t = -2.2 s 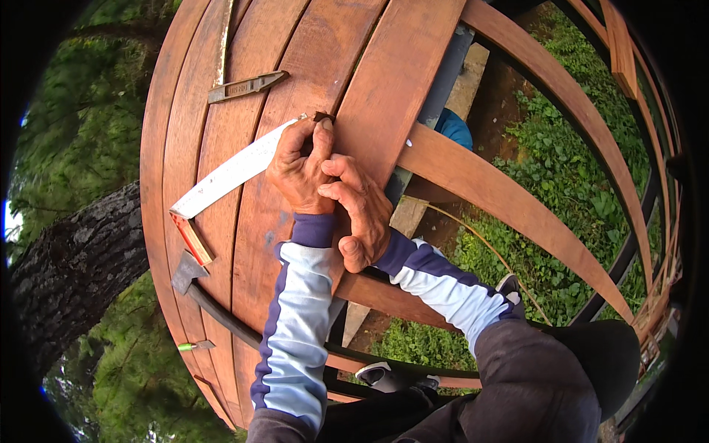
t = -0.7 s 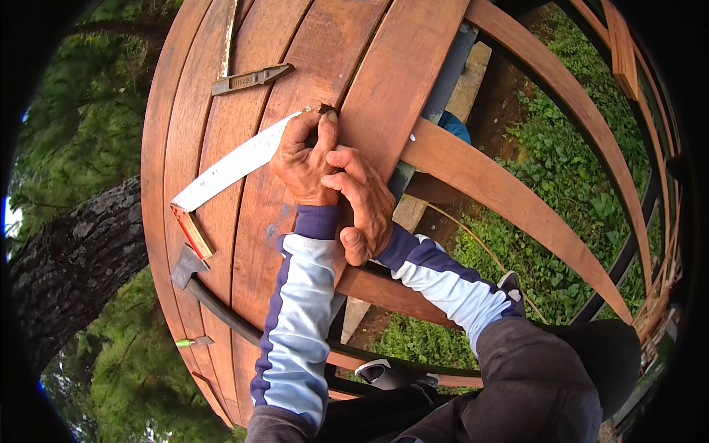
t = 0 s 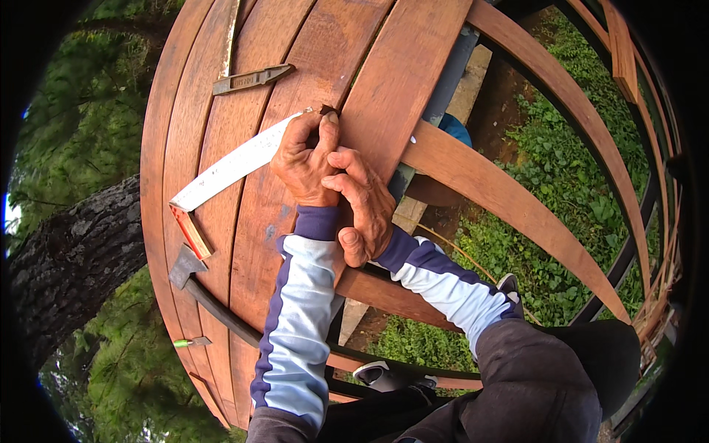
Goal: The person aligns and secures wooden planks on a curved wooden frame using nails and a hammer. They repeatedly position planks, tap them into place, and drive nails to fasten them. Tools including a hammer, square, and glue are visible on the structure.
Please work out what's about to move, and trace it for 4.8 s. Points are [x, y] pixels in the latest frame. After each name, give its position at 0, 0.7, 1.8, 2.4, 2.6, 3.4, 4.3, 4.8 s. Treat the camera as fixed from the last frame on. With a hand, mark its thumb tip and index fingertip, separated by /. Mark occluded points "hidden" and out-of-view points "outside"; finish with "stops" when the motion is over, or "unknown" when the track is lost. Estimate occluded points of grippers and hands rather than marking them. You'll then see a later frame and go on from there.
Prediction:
small dark wooden spacer: [328, 110] [328, 108] [331, 104] [322, 90] [213, 126] hidden [292, 233] [293, 233]
long reddish wooden plank: [370, 146] [369, 142] [372, 143] [369, 139] [337, 206] [287, 325] [301, 291] [304, 289]
left hand: [330, 119]/[326, 122] [331, 118]/[325, 118] [333, 111]/[328, 116] [323, 97]/[317, 96] [229, 145]/[225, 136] [320, 324]/[317, 319] [318, 320]/[254, 326] [316, 322]/[258, 327]
right hand: [346, 235]/[331, 174] [343, 227]/[330, 171] [343, 219]/[334, 163] [339, 200]/[333, 152] [337, 190]/[332, 145] [322, 327]/[298, 332] [291, 227]/[280, 229] [294, 232]/[278, 233]

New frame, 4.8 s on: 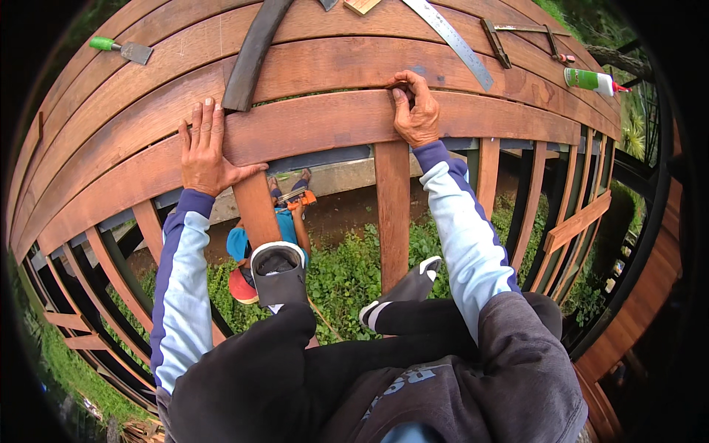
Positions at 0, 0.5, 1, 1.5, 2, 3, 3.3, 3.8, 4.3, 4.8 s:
small dark wooden spacer: [399, 89] [397, 87] [392, 83] hidden hidden [384, 85] stops
long reddish wooden plank: [327, 122] [320, 123] [313, 124] [301, 132] [294, 134] [343, 121] [348, 117] [338, 118] [335, 115] [332, 115]
left hand: [262, 165]/[217, 104] [262, 164]/[216, 104] [259, 165]/[215, 106] [258, 171]/[214, 109] [258, 173]/[217, 110] [371, 93]/[375, 84] stops
right hand: [395, 88]/[397, 76] [389, 90]/[392, 76] [390, 102]/[403, 82] [316, 127]/[322, 116] [313, 125]/[319, 118] [306, 120]/[314, 113] [309, 121]/[317, 119] [307, 124]/[315, 128] [307, 127]/[313, 134] [304, 126]/[308, 132]

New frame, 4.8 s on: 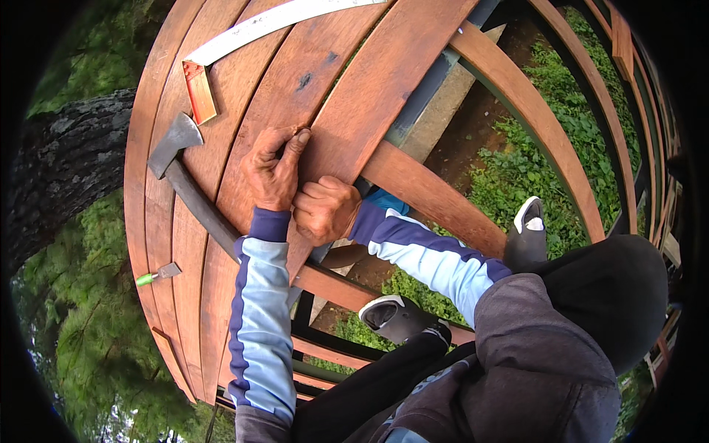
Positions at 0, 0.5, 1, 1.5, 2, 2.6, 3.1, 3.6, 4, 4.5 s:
hatchet with dark handle: [189, 193] [189, 193] [189, 193] [189, 193] [189, 193] [189, 193] [189, 193] [189, 190] [203, 180] [344, 167]
small dark wooden spacer: [305, 130] [306, 131] [307, 132] [306, 134] [307, 132] [310, 128] [314, 112] hidden hidden hidden
long reddish wooden plank: [317, 173] [327, 171] [330, 171] [328, 177] [331, 173] [334, 180] [322, 185] [273, 266] [273, 266] [308, 197]
left hand: [304, 136]/[300, 131] [309, 137]/[303, 133] [311, 138]/[303, 133] [308, 141]/[302, 136] [311, 140]/[305, 135] [318, 135]/[310, 126] [322, 116]/[316, 107] [301, 125]/[287, 113] [262, 299]/[255, 299] [279, 243]/[262, 253]
right hand: [300, 216]/[308, 216] [301, 215]/[311, 215] [301, 214]/[312, 216] [300, 215]/[310, 217] [304, 214]/[313, 215] [307, 212]/[317, 212] [299, 216]/[300, 191] [238, 225]/[213, 185] [224, 194]/[232, 179] [437, 140]/[376, 131]

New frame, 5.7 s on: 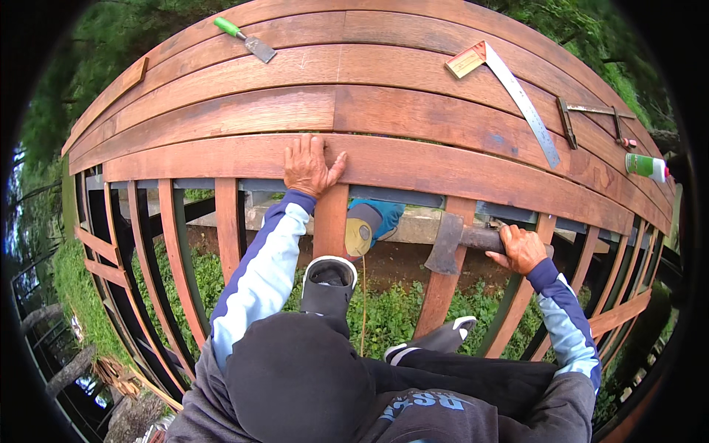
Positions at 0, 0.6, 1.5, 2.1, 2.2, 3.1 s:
hatchet with dark handle: [476, 238] [477, 231] [461, 196] [433, 121] [438, 119] [452, 118]
long reddish wooden plank: [382, 162] [390, 163] [399, 163] [400, 165] [389, 162] [368, 161]
left hand: [341, 152]/[320, 144] [345, 154]/[322, 146] [335, 152]/[314, 144] [338, 152]/[318, 144] [342, 152]/[321, 144] [357, 151]/[334, 138]
right hand: [489, 252]/[507, 233] [488, 247]/[507, 229] [469, 217]/[494, 201] [441, 144]/[465, 133] [448, 140]/[470, 128] [467, 136]/[481, 114]

